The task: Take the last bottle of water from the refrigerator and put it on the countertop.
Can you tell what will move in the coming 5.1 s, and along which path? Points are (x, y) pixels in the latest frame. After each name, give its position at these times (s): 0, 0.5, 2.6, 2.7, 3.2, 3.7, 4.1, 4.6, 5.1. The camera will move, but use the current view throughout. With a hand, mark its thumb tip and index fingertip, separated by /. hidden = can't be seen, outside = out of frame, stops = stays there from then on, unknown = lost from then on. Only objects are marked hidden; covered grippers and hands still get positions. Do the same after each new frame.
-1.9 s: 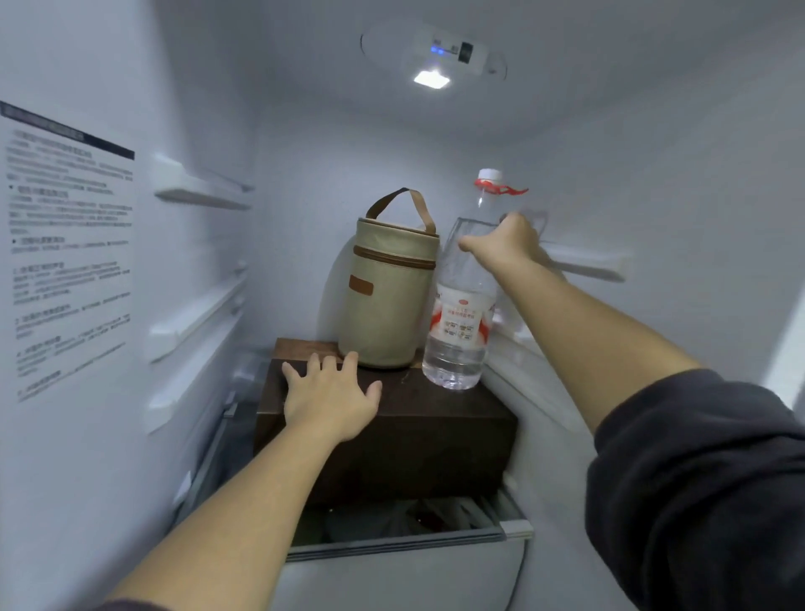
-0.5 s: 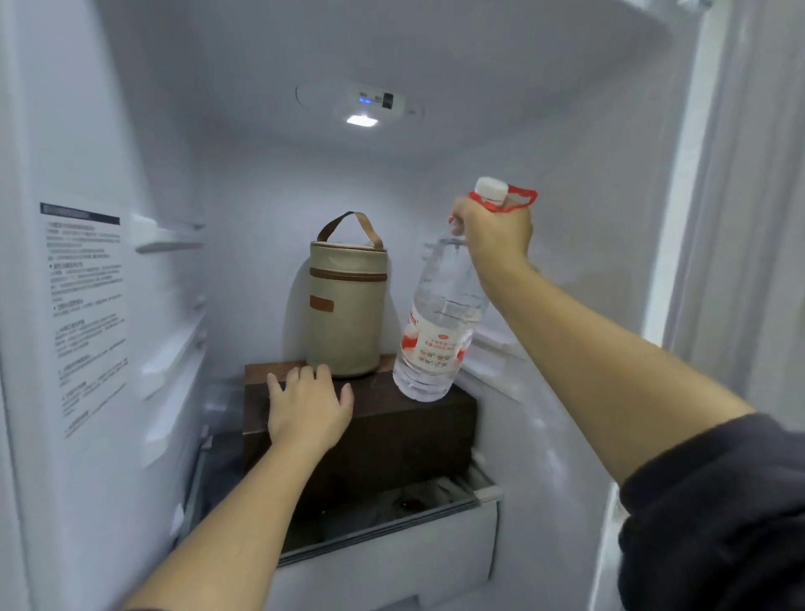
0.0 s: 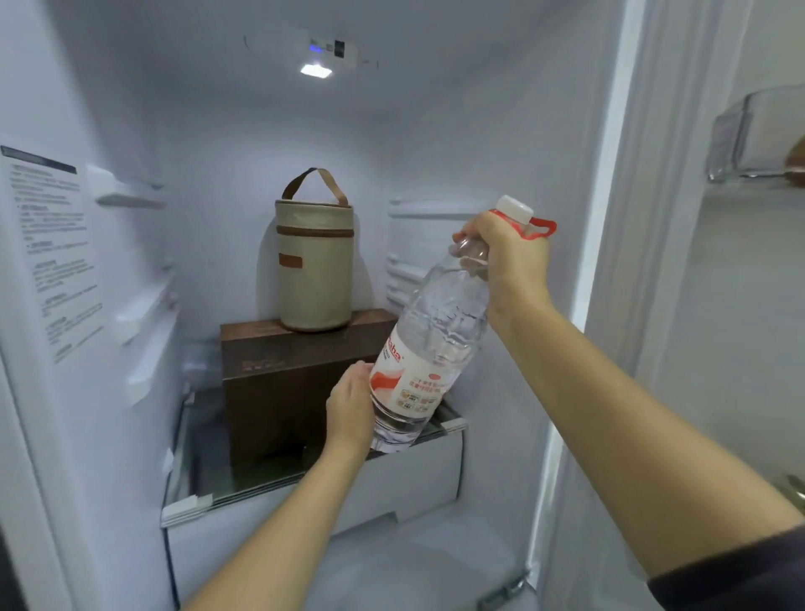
large clear water bottle with red handle and red-white label: (436, 330) (446, 393) hidden hidden hidden hidden hidden hidden hidden
left hand: (365, 370)/(384, 385) (381, 439)/(411, 439) outside outside unknown
right hand: (466, 234)/(467, 234) (470, 301)/(484, 298) unknown

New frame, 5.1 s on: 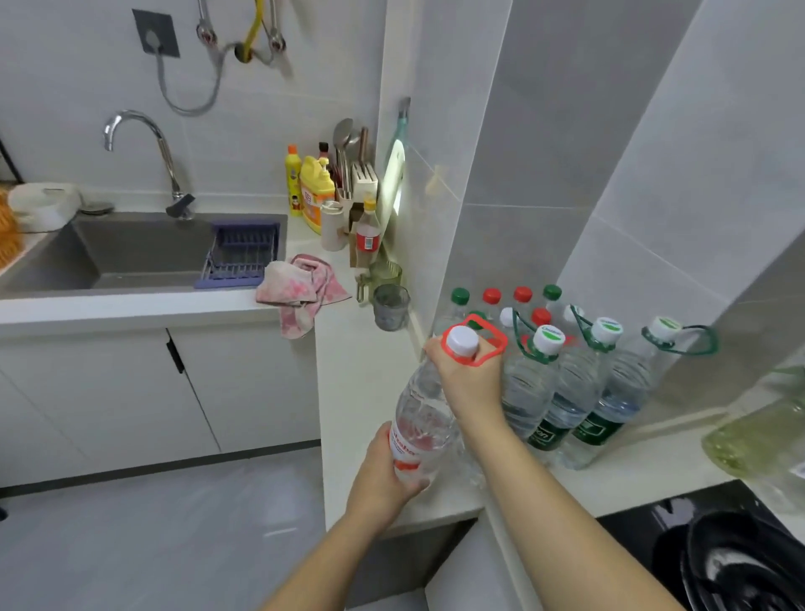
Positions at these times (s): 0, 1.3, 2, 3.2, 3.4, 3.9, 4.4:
large clear water bottle with red handle and red-white label: (428, 411) (412, 313) (424, 327) (426, 335) stops
left hand: (435, 478)/(413, 435) (414, 370)/(400, 343) (423, 391)/(410, 358) (427, 382)/(409, 345) (427, 383)/(410, 346) (427, 406)/(403, 373) (489, 455)/(476, 374)
right hand: (429, 341)/(451, 356) (405, 270)/(421, 262) (416, 293)/(437, 283) (488, 350)/(490, 341) (492, 344)/(490, 338) (473, 332)/(468, 325) (583, 302)/(576, 295)

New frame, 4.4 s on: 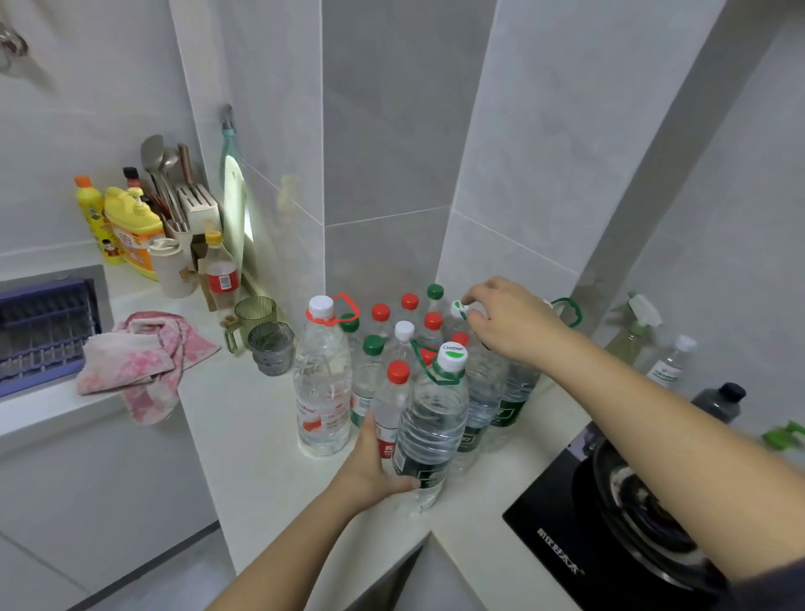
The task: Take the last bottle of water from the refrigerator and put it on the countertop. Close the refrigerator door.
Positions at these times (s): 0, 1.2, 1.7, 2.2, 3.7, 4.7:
left hand: (424, 486)/(388, 403) (449, 489)/(394, 419) (448, 491)/(387, 433) outside unknown
right hand: (471, 307)/(462, 299) (499, 436)/(534, 382) (479, 444)/(528, 391) (412, 602)/(436, 489) unknown

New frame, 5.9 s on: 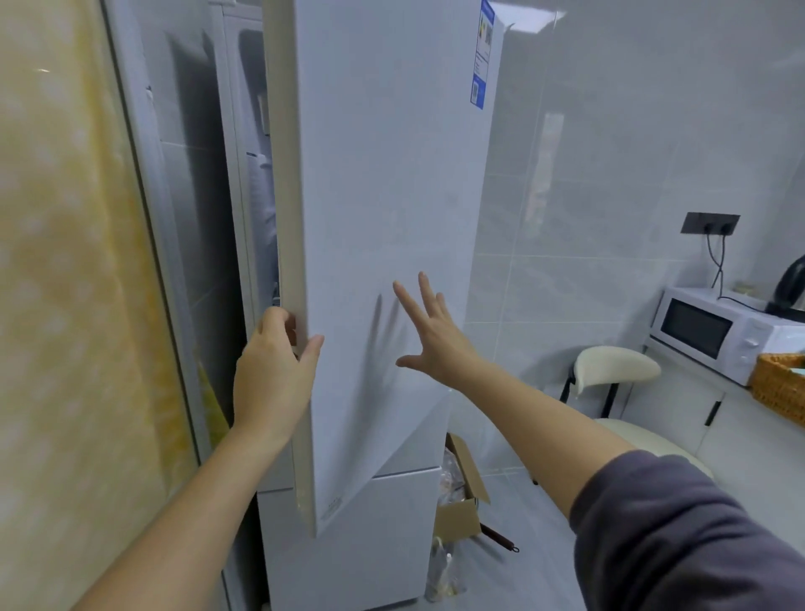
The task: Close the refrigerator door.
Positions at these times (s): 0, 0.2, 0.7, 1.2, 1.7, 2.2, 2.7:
white upper refrigerator door: (384, 233) (376, 227) (359, 214) (356, 212) stops
left hand: (318, 332)/(297, 324) (301, 325)/(282, 318) (261, 313)/(244, 305) (236, 291)/(220, 280) (232, 274)/(222, 265) (234, 267)/(226, 260) (235, 264)/(229, 259)
right hand: (398, 361)/(398, 281) (403, 334)/(411, 258) (384, 324)/(381, 254) (357, 310)/(359, 248) (343, 296)/(345, 242) stops

